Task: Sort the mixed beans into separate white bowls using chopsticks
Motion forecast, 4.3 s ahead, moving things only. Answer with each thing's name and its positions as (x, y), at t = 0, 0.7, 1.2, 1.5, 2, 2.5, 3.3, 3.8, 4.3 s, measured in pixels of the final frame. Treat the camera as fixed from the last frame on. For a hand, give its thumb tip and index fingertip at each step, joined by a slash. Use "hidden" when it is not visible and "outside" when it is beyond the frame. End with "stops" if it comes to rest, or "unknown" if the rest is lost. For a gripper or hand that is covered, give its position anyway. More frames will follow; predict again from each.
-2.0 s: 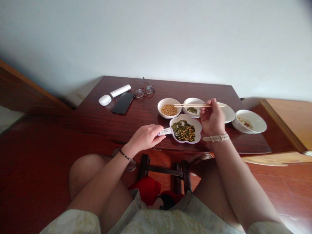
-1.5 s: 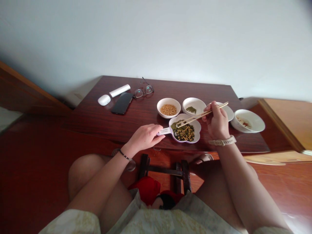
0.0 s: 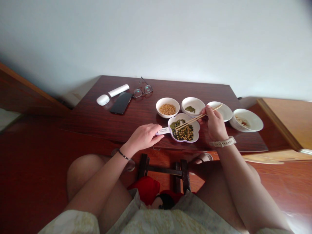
pair of wooden chopsticks: (199, 117) (200, 116) (199, 117) (201, 116) (200, 103) (201, 108) (212, 125) (213, 130) (206, 123)
right hand: (207, 104)/(203, 114) (209, 103)/(205, 113) (208, 103)/(204, 114) (212, 101)/(209, 112) (215, 94)/(208, 103) (216, 97)/(208, 106) (228, 114)/(217, 123) (231, 118)/(218, 127) (218, 113)/(208, 121)

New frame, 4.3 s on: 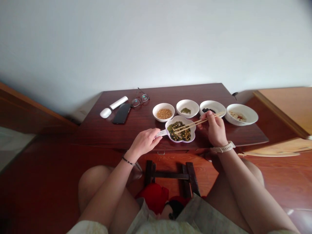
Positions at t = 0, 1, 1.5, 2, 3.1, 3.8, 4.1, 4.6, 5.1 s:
pair of wooden chopsticks: (199, 122) (197, 121) (196, 121) (198, 119) (194, 112) (198, 123) (195, 125) (195, 124) (198, 123)
right hand: (209, 111)/(202, 120) (205, 110)/(200, 120) (204, 110)/(200, 119) (207, 108)/(203, 116) (204, 104)/(199, 110) (207, 113)/(202, 121) (203, 115)/(198, 121) (203, 114)/(199, 122) (207, 112)/(203, 120)

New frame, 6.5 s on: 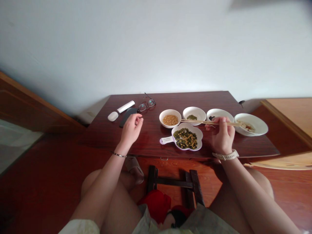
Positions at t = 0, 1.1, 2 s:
pair of wooden chopsticks: (210, 122) (193, 136) (189, 140)
small white tissue roll: (126, 107) (124, 101) (149, 138)
left hand: (142, 120)/(142, 118) (127, 103)/(124, 101) (152, 140)/(148, 129)
right hand: (222, 118)/(215, 123) (189, 153)/(186, 139) (147, 134)/(152, 133)

